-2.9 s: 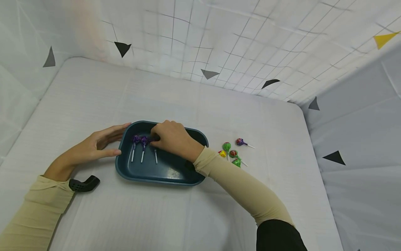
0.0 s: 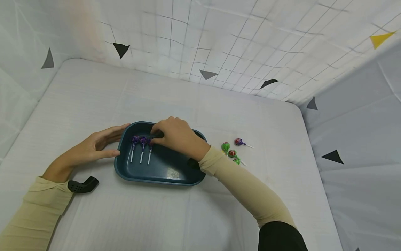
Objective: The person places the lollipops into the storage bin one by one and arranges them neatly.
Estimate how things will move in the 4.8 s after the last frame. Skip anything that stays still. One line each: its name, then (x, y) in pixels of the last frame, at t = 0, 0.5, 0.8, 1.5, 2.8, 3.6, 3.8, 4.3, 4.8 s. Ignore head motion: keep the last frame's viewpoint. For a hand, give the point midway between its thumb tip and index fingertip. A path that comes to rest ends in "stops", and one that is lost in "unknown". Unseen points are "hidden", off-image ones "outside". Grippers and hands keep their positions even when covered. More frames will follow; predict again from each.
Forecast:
right hand: (155, 138) (170, 129) (184, 126) (214, 127) (240, 138) (242, 142) stops

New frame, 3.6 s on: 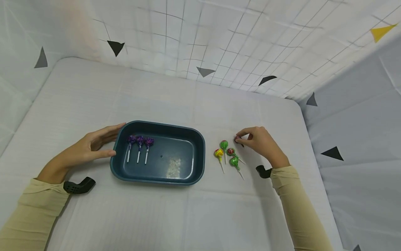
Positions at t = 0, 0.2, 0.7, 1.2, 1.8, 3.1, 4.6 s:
purple lollipop: (239, 141) (239, 141) (236, 142) (238, 141) (240, 141) (233, 130) (190, 133)
right hand: (240, 140) (241, 139) (243, 138) (240, 140) (243, 138) (237, 127) (193, 129)

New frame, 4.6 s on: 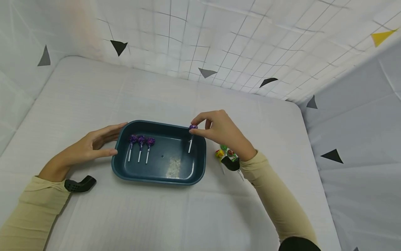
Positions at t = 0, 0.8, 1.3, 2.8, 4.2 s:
purple lollipop: (192, 133) (178, 137) (171, 138) (159, 149) (157, 149)
right hand: (195, 130) (180, 134) (174, 134) (161, 142) (160, 144)

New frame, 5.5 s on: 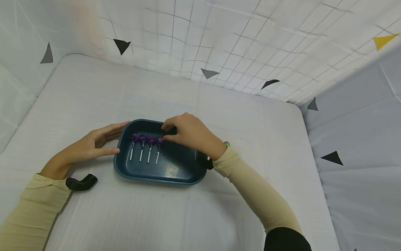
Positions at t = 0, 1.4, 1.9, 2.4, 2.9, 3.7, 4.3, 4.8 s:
right hand: (167, 135) (220, 135) (226, 141) (228, 145) (229, 147) (229, 148) (230, 148) (232, 144)

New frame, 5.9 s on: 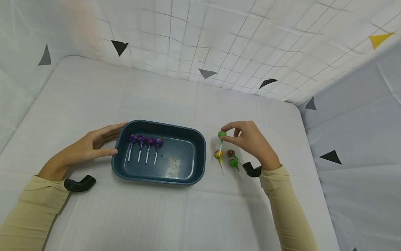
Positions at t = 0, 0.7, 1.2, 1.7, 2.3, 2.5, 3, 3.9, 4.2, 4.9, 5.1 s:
green lollipop: (222, 139) (216, 137) (210, 138) (204, 139) (196, 138) (193, 138) (184, 137) (170, 137) (167, 140) (166, 146) (166, 147)
right hand: (225, 137) (219, 135) (213, 136) (206, 137) (199, 135) (195, 135) (186, 133) (173, 133) (169, 137) (168, 144) (169, 145)

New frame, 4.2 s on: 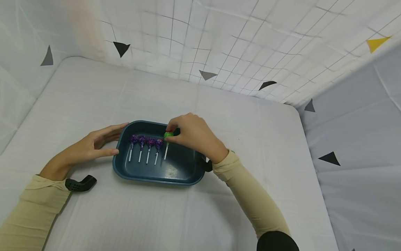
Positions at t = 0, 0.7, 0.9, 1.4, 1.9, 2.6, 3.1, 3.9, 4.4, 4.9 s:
green lollipop: (168, 141) (167, 147) (167, 147) (167, 149) stops
right hand: (170, 138) (169, 145) (169, 146) (170, 147) (170, 147) (169, 147) (170, 147) (170, 147) (171, 147) (170, 143)

